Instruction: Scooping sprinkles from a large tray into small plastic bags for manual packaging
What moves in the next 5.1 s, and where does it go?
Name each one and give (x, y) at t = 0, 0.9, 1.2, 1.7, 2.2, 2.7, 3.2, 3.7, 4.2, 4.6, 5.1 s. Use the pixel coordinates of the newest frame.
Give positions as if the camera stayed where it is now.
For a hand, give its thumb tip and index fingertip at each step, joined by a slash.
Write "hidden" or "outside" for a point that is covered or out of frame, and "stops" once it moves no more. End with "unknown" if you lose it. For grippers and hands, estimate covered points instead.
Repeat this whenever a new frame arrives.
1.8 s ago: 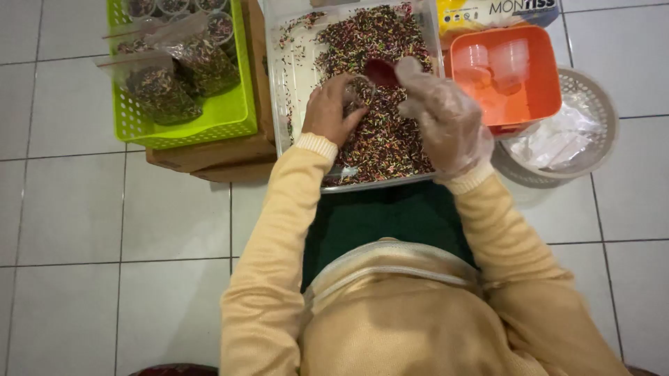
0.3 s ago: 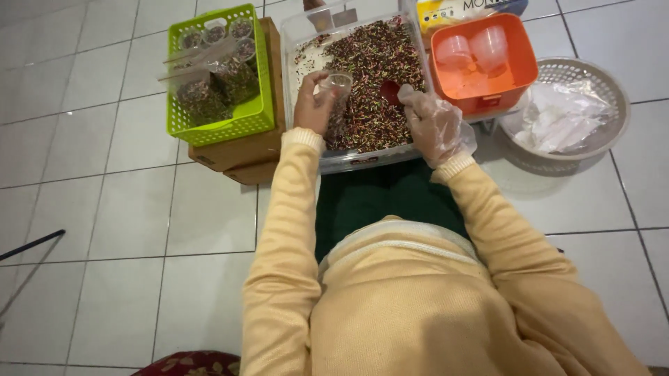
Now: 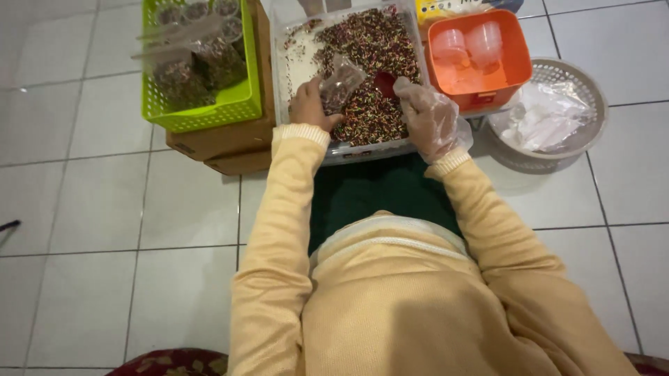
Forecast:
dark red plastic spoon: (388, 84) (388, 83) (380, 57) (368, 75) (357, 58) (373, 73) (364, 54) (372, 61) (371, 65) (363, 58) (375, 63)
left hand: (341, 118)/(319, 78) (327, 119)/(312, 87) (336, 119)/(314, 86) (362, 95)/(341, 60) (359, 95)/(345, 61) stops
right hand: (405, 95)/(400, 93) (417, 79)/(400, 73) (409, 55)/(392, 54) (391, 70)/(379, 74) (388, 61)/(376, 55) (396, 72)/(379, 72) (391, 54)/(380, 55) (396, 58)/(380, 56) (391, 65)/(378, 66) (388, 63)/(374, 57) (393, 56)/(381, 58)

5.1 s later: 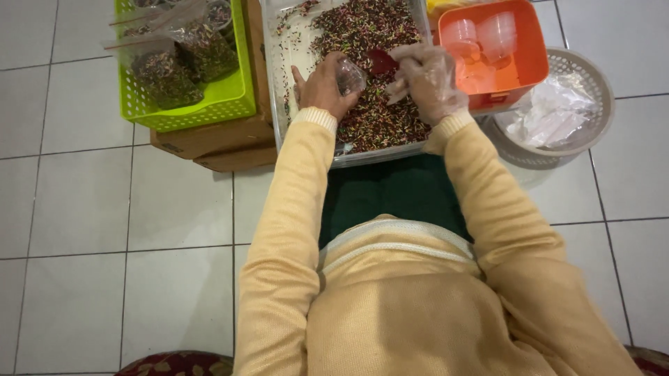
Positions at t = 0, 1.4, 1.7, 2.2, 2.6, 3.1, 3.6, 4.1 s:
small clear plastic cup: (349, 78) (337, 69) (339, 73) (346, 76) (348, 75) stops
dark red plastic spoon: (383, 62) (360, 104) (385, 49) (381, 41) (367, 34) (373, 40) (377, 44) (390, 33)
left hand: (359, 96)/(343, 58) (350, 83)/(330, 54) (352, 86)/(332, 58) (358, 88)/(339, 60) (358, 89)/(341, 59) (361, 92)/(343, 56) stops
right hand: (403, 54)/(389, 55) (392, 101)/(378, 90) (402, 60)/(398, 48) (409, 43)/(395, 42) (402, 47)/(387, 37) (404, 46)/(390, 44) (402, 48)/(386, 44) (420, 43)/(404, 35)

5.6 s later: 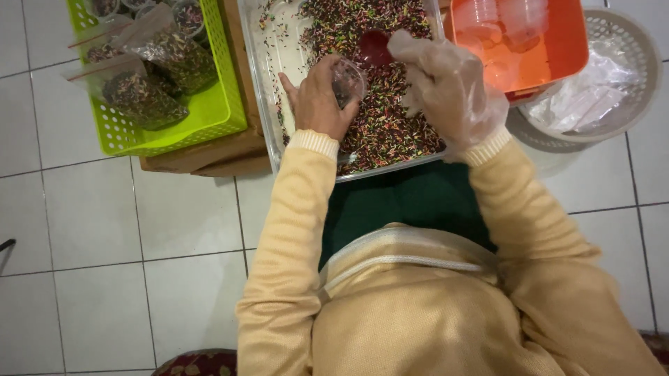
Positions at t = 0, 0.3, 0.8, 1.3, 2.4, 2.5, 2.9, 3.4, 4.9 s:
dark red plastic spoon: (377, 46) (384, 52) (382, 47) (388, 50) (373, 48) (388, 44) (384, 51) (389, 56) (382, 48)
right hand: (412, 58)/(397, 55) (409, 52)/(395, 55) (407, 51)/(400, 51) (423, 51)/(399, 48) (404, 58)/(396, 58) (409, 46)/(402, 49) (421, 58)/(397, 50) (415, 57)/(404, 58) (427, 61)/(406, 53)

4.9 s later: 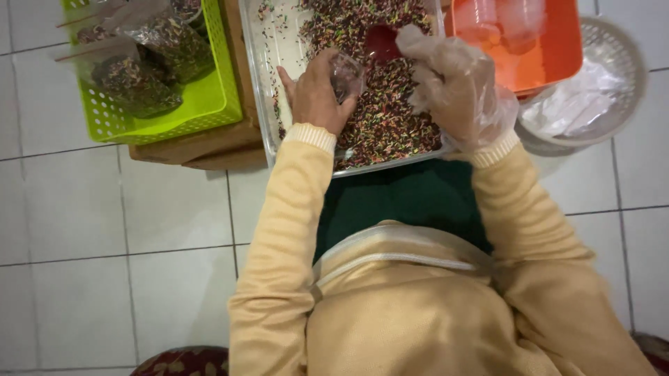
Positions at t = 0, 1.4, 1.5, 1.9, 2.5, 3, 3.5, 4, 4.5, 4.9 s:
dark red plastic spoon: (384, 42) (400, 42) (399, 50) (387, 50) (383, 46) (382, 42) (380, 53) (390, 45) (383, 51) (382, 33)
right hand: (428, 57)/(408, 48) (434, 56)/(417, 50) (432, 62)/(417, 58) (428, 57)/(410, 51) (416, 52)/(399, 51) (418, 59)/(400, 47) (416, 54)/(400, 52) (429, 52)/(411, 51) (420, 51)/(405, 50) (417, 43)/(406, 45)

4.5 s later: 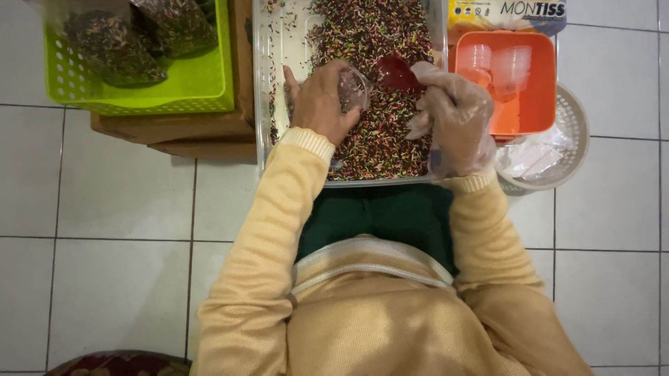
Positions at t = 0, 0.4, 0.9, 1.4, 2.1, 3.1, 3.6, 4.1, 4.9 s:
dark red plastic spoon: (398, 73) (398, 55) (395, 66) (413, 55) (401, 72) (397, 72) (406, 81) (399, 65) (404, 67)
right hand: (433, 81)/(420, 77) (430, 73)/(419, 72) (430, 79)/(413, 74) (428, 76)/(429, 65) (435, 85)/(423, 79) (427, 91)/(414, 83) (435, 90)/(415, 81) (420, 83)/(415, 80) (432, 81)/(423, 78)

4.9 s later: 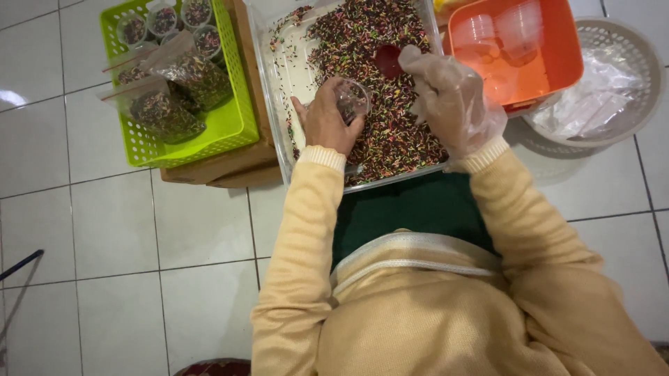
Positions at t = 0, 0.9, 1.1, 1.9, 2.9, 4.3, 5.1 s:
right hand: (421, 66)/(411, 66) (416, 71)/(406, 70) (421, 71)/(403, 69) (424, 72)/(416, 69) (412, 67)/(398, 70) (414, 58)/(403, 58) (424, 59)/(407, 59)

